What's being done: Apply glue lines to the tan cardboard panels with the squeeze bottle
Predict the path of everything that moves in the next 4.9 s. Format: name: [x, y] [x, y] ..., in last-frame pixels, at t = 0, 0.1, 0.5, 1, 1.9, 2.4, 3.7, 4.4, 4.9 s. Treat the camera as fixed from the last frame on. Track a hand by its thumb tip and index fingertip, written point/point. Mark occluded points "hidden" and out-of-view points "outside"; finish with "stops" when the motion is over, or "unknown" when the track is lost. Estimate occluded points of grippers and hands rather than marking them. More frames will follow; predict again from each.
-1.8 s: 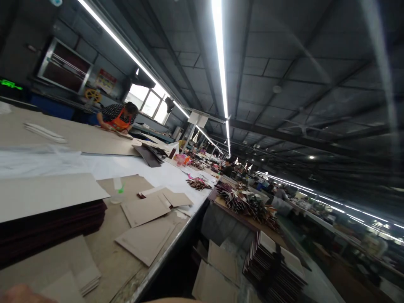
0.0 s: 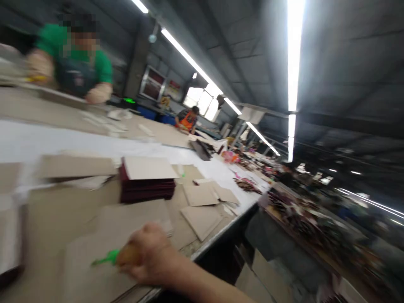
amber glue squeeze bottle with green nozzle: [128, 256] [135, 247] [125, 238] [115, 239] [120, 252] [117, 251] [122, 261] [131, 289] [151, 279]
right hand: [118, 279]/[129, 254] [128, 264]/[127, 252] [123, 245]/[122, 236] [114, 244]/[113, 235] [120, 259]/[117, 253] [116, 257]/[114, 250] [118, 268]/[117, 263] [129, 296]/[124, 291] [148, 286]/[144, 281]

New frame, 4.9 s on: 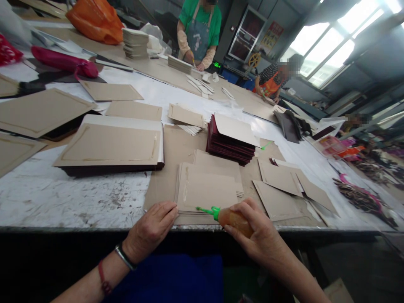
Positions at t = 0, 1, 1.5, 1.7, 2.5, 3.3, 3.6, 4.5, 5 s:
amber glue squeeze bottle with green nozzle: [234, 221] [276, 230] [260, 189] [261, 191] [277, 225] [272, 215] [276, 229] [253, 229] [269, 235]
right hand: [230, 223]/[228, 218] [270, 230]/[271, 224] [257, 191]/[261, 185] [258, 193]/[261, 189] [273, 227]/[274, 223] [269, 217]/[269, 213] [272, 230]/[273, 224] [249, 231]/[251, 223] [262, 236]/[266, 227]

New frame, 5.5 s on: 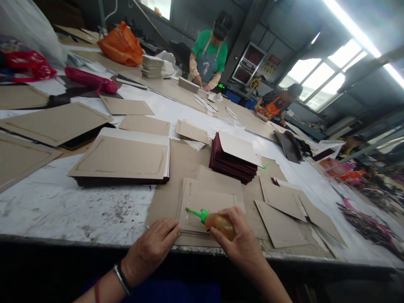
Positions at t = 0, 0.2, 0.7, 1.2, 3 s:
amber glue squeeze bottle with green nozzle: [218, 224] [229, 243] [266, 234] [258, 214] [270, 228]
tan cardboard panel: [209, 205] [209, 205] [209, 205] [209, 205] [216, 210]
right hand: [216, 230]/[217, 221] [225, 248]/[228, 233] [274, 231]/[264, 222] [262, 214]/[265, 209] [259, 236]/[259, 252]

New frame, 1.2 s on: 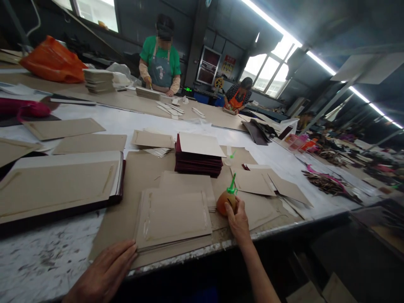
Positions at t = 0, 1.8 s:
amber glue squeeze bottle with green nozzle: [227, 203] [227, 214]
right hand: [227, 202]/[232, 196] [215, 227]/[222, 242]

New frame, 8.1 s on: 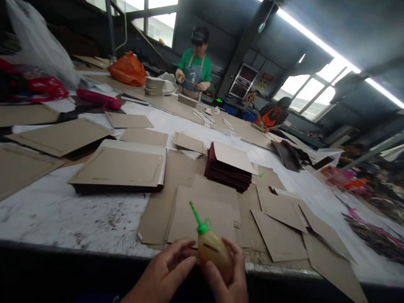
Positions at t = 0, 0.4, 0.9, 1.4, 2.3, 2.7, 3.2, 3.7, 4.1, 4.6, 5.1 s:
amber glue squeeze bottle with green nozzle: hidden [212, 213] [205, 200] [206, 200] [205, 197] [207, 210] [210, 243] [211, 233] [210, 235] [224, 263] [263, 283]
left hand: [192, 260]/[198, 243] [162, 242]/[172, 235] [162, 243]/[171, 236] [162, 243]/[170, 236] [162, 242]/[170, 236] [163, 243]/[170, 236] [164, 246]/[170, 238] [164, 247]/[170, 238] [164, 247]/[170, 238] [164, 248]/[171, 239] [164, 251]/[172, 242]

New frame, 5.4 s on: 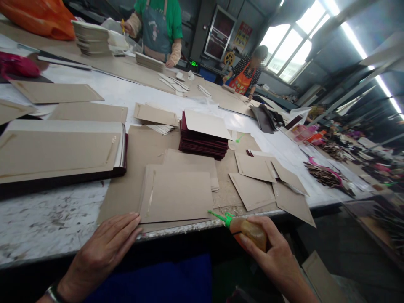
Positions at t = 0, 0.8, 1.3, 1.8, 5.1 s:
amber glue squeeze bottle with green nozzle: [247, 231] [235, 185] [246, 211] [245, 213] [233, 164]
right hand: [243, 235]/[246, 224] [231, 187]/[234, 180] [240, 214]/[241, 206] [240, 216]/[242, 207] [224, 201]/[218, 198]

